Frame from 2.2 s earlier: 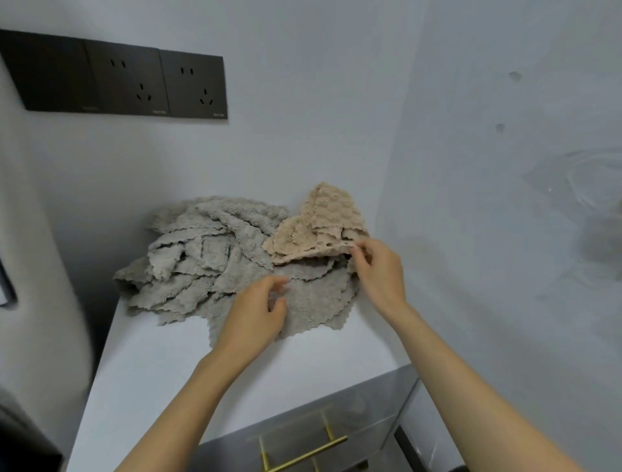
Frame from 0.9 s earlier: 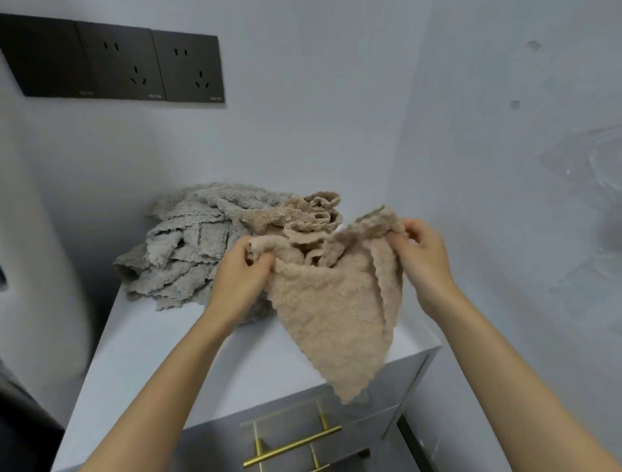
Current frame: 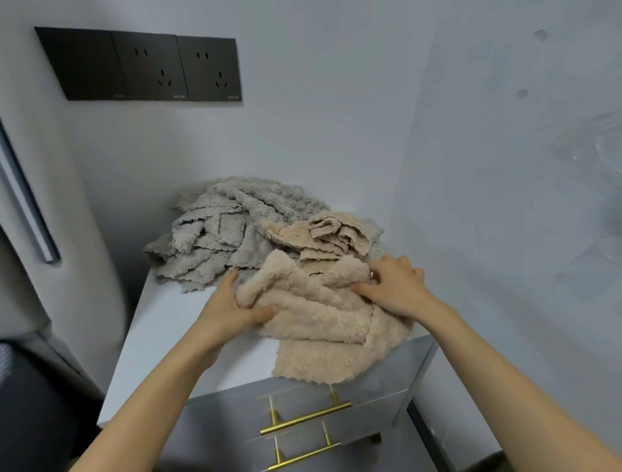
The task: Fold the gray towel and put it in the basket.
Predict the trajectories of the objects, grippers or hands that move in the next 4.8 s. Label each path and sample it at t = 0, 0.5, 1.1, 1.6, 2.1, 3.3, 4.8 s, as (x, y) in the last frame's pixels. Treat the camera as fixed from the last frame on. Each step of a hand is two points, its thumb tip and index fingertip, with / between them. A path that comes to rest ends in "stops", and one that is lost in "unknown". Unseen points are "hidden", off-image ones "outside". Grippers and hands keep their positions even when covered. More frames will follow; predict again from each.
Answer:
beige textured towel: (326, 319) (333, 302) (337, 303) (322, 307) (321, 286) (318, 305) (325, 312)
left hand: (281, 308)/(242, 263) (282, 305)/(235, 259) (261, 298)/(254, 257) (241, 269)/(241, 262) (222, 229)/(221, 242) (242, 288)/(229, 260) (270, 298)/(258, 275)
right hand: (348, 282)/(368, 287) (393, 245)/(383, 255) (397, 262)/(417, 240) (404, 275)/(398, 265) (427, 221)/(415, 241) (388, 276)/(397, 282) (383, 297)/(399, 286)

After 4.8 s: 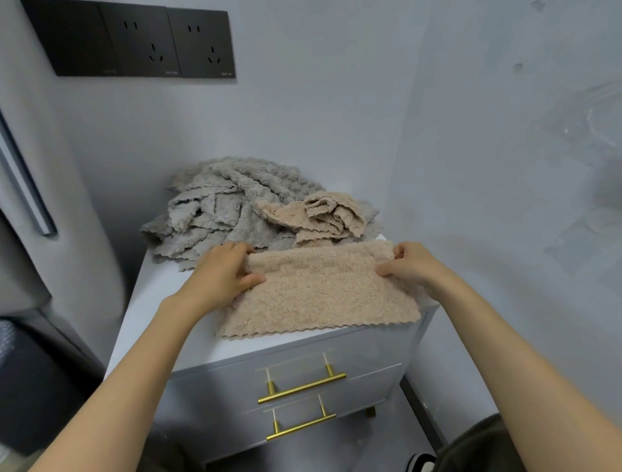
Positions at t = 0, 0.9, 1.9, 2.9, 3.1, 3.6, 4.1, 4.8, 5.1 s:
beige textured towel: (321, 288) (316, 241) (314, 256) (319, 260) (324, 260) (322, 254) (322, 255) (321, 250) (321, 256)
left hand: (267, 274)/(255, 253) (312, 301)/(322, 297) (293, 296)/(258, 320) (300, 355)/(309, 308) (304, 348)/(303, 314) (294, 288)/(289, 296) (296, 301)/(303, 308) (293, 287)/(299, 285) (289, 286)/(287, 294)
right hand: (378, 273)/(393, 262) (318, 175)/(309, 155) (340, 322)/(337, 305) (363, 321)/(348, 308) (358, 314)/(358, 309) (360, 293)/(357, 289) (358, 309)/(336, 306) (361, 285)/(351, 287) (355, 281)/(357, 282)

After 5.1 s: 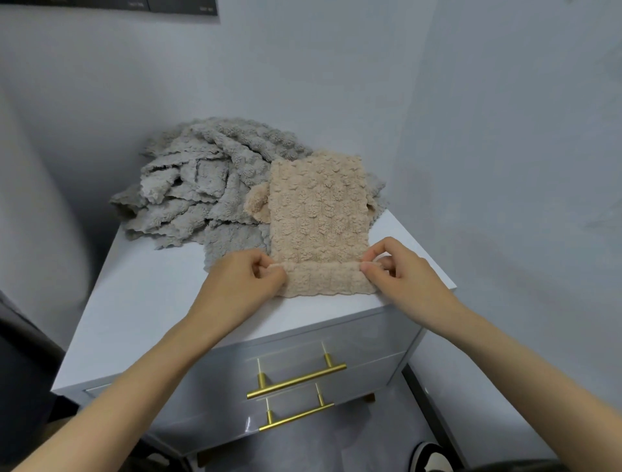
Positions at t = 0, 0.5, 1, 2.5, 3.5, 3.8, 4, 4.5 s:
beige textured towel: (320, 232) (320, 228) (320, 227) (319, 247) (315, 266) (314, 267) (319, 272) (319, 278)
left hand: (282, 267)/(279, 275) (295, 291)/(315, 278) (287, 276)/(304, 258) (287, 283)/(310, 262) (297, 282)/(305, 263) (283, 285)/(299, 260) (291, 265)/(287, 277) (292, 264)/(265, 276)
right hand: (359, 261)/(361, 263) (353, 277)/(337, 270) (361, 275)/(340, 255) (360, 278)/(335, 256) (349, 295)/(328, 270) (350, 284)/(326, 258) (351, 264)/(345, 276) (340, 265)/(340, 270)

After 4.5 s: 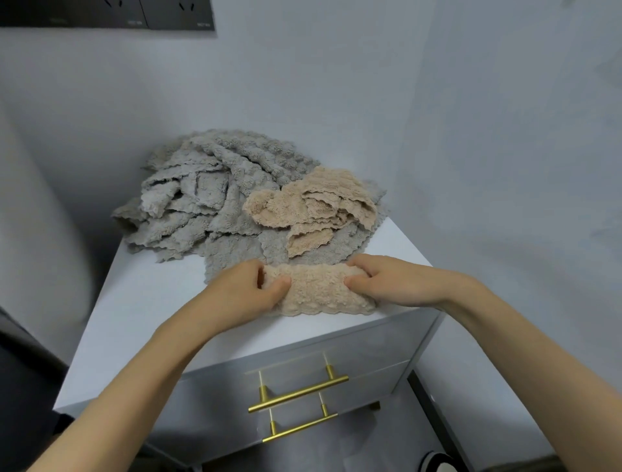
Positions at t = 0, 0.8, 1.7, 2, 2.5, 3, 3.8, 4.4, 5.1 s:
beige textured towel: (319, 290) (338, 270) outside outside outside outside outside outside outside
left hand: (292, 277)/(264, 290) (308, 264)/(301, 251) outside outside outside outside outside outside outside
right hand: (340, 277)/(340, 282) (369, 268)/(369, 274) outside outside outside outside outside outside outside

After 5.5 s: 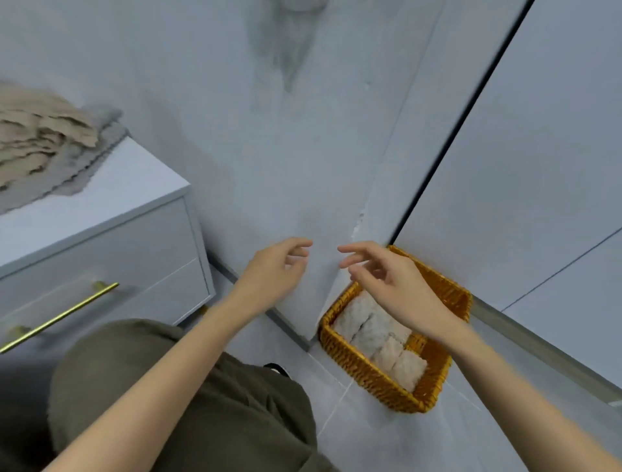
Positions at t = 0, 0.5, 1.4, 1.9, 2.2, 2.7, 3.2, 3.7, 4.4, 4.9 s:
beige textured towel: (37, 131) (37, 131) (42, 144) (36, 135) (40, 180) (61, 194) (36, 203) (40, 206) (26, 166) (68, 212)
left hand: (304, 254)/(313, 238) outside outside outside outside outside outside outside outside outside
right hand: (352, 263)/(338, 248) (97, 121)/(62, 95) (38, 107)/(39, 100) (78, 63)/(78, 61) (64, 98)/(88, 96) (84, 156)/(93, 152) (96, 119)/(99, 113) (92, 136)/(88, 123) (61, 45)/(71, 68) (116, 142)/(132, 141)

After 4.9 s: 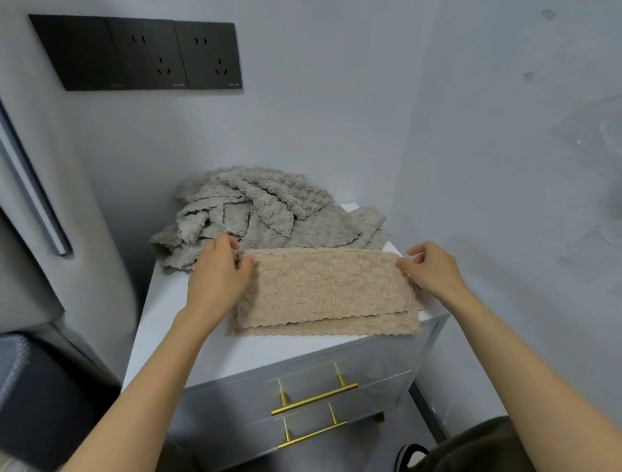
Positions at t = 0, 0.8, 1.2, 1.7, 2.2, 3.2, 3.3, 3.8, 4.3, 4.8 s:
beige textured towel: (326, 290) (325, 291) (322, 292) (322, 296) (329, 295) (333, 273) (334, 275) (329, 273) (332, 274) (338, 268)
left hand: (250, 252)/(236, 248) (241, 256)/(232, 273) (236, 254)/(230, 267) (243, 265)/(227, 245) (294, 269)/(285, 251) (325, 300)/(328, 298) (320, 299)/(318, 296) (312, 315)/(309, 291) (323, 366)/(309, 330) (313, 300)/(299, 316)
right hand: (397, 257)/(405, 256) (404, 259)/(410, 269) (401, 280)/(411, 290) (400, 283)/(414, 296) (394, 282)/(405, 278) (344, 219)/(333, 209) (346, 225)/(333, 215) (362, 338)/(350, 307) (375, 324)/(377, 320) (382, 290)/(385, 296)

